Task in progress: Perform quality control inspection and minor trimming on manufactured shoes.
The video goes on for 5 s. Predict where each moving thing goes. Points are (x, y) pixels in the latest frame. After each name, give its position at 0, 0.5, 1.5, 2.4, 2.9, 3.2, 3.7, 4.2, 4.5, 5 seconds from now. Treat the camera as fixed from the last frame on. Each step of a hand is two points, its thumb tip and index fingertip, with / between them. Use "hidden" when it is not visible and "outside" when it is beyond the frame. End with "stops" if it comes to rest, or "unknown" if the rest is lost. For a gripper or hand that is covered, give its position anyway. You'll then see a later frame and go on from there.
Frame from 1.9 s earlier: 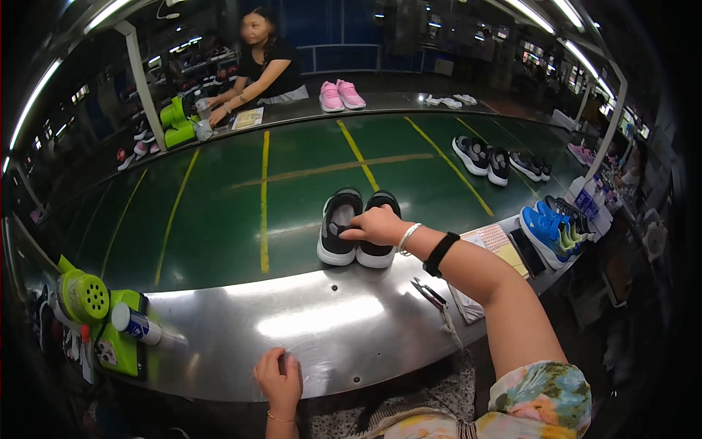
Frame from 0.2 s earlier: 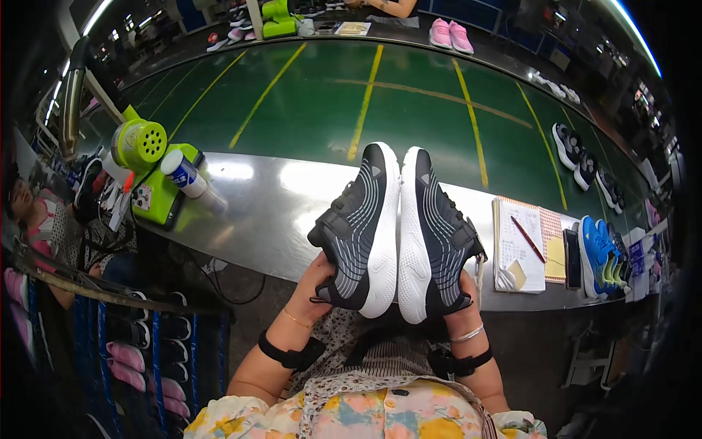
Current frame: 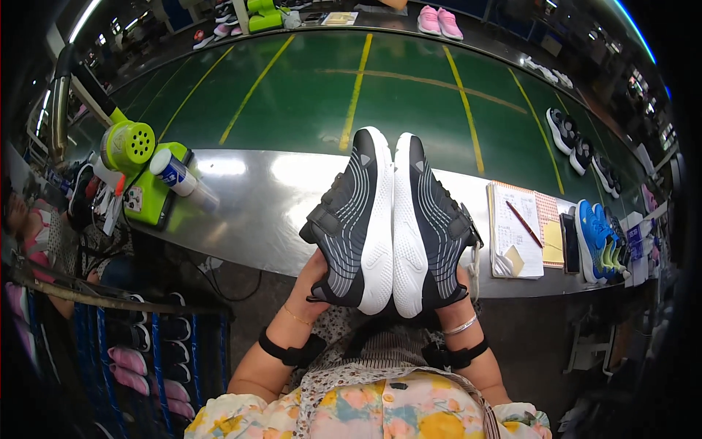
black sneaker with white sole: (354, 223) (349, 229) (339, 220) (352, 192) (348, 192) (346, 197) (326, 198) (352, 167) stops
black sneaker with white sole: (428, 227) (422, 233) (415, 227) (429, 200) (433, 199) (432, 205) (396, 201) (384, 253) (389, 244) (385, 246)
left hand: (335, 252)/(348, 232) (333, 248)/(351, 235) (316, 245)/(335, 229) (333, 274)/(321, 220) (322, 266)/(324, 223) (320, 266)/(323, 232) (330, 240)/(310, 198) (368, 207)/(357, 189) (364, 178)/(355, 182) (354, 208)/(360, 190)
right hand: (440, 256)/(426, 240) (432, 257)/(414, 244) (425, 270)/(420, 255) (423, 282)/(446, 231) (432, 277)/(448, 238) (432, 281)/(446, 247) (421, 277)/(440, 241) (419, 297)/(417, 263) (414, 288)/(417, 258) (422, 292)/(422, 255)

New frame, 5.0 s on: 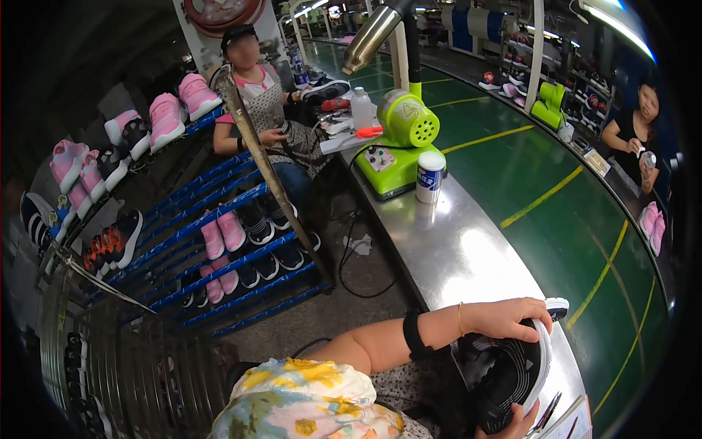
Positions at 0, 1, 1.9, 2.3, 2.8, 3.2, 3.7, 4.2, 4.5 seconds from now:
left hand: (536, 342)/(545, 333) (548, 337)/(541, 333) (552, 328)/(544, 327) (539, 291)/(539, 311) (550, 293)/(548, 314) (547, 338)/(552, 329) (552, 338)/(543, 326) (538, 335)/(544, 329) (547, 349)/(542, 329)
right hand: (484, 425)/(516, 404) (489, 421)/(513, 410) (499, 413)/(526, 405) (491, 410)/(524, 401) (499, 411)/(530, 402) (500, 415)/(532, 407) (501, 408)/(532, 400) stops

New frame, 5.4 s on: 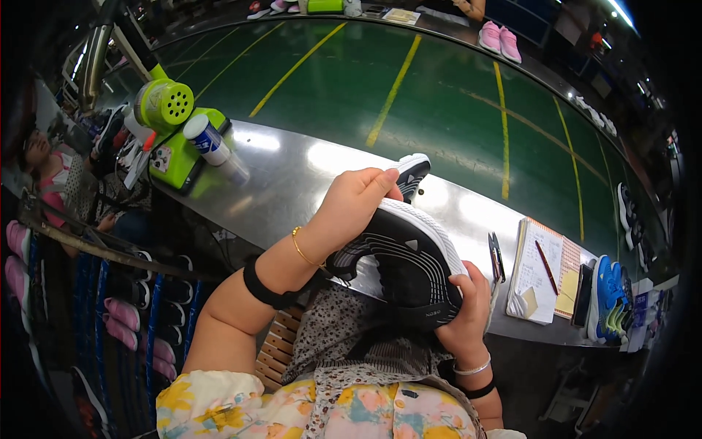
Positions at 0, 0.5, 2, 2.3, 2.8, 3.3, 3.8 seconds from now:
black sneaker with white sole: (415, 263) (427, 247) (416, 254) (417, 253) (416, 253) (420, 255) (415, 268)
left hand: (394, 173)/(395, 200) (399, 204)/(394, 174) (364, 196)/(366, 163) (366, 196)/(367, 162) (365, 198)/(366, 164) (367, 200)/(369, 167) (379, 203)/(386, 173)
right hand: (428, 303)/(454, 277) (443, 291)/(467, 259) (570, 280)/(573, 278) (562, 276)/(565, 272) (562, 273)/(563, 274) (565, 274)/(564, 275) (579, 243)/(578, 242)

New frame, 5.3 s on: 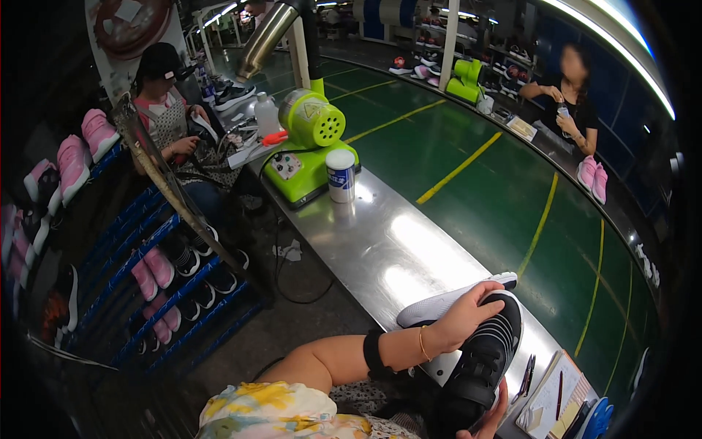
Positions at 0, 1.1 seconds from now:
black sneaker with white sole: (439, 307) (485, 323)
black sneaker with white sole: (483, 360) (526, 343)
left hand: (501, 303)/(506, 289) (406, 377)/(409, 378)
right hand: (461, 426)/(497, 390) (460, 376)/(485, 358)

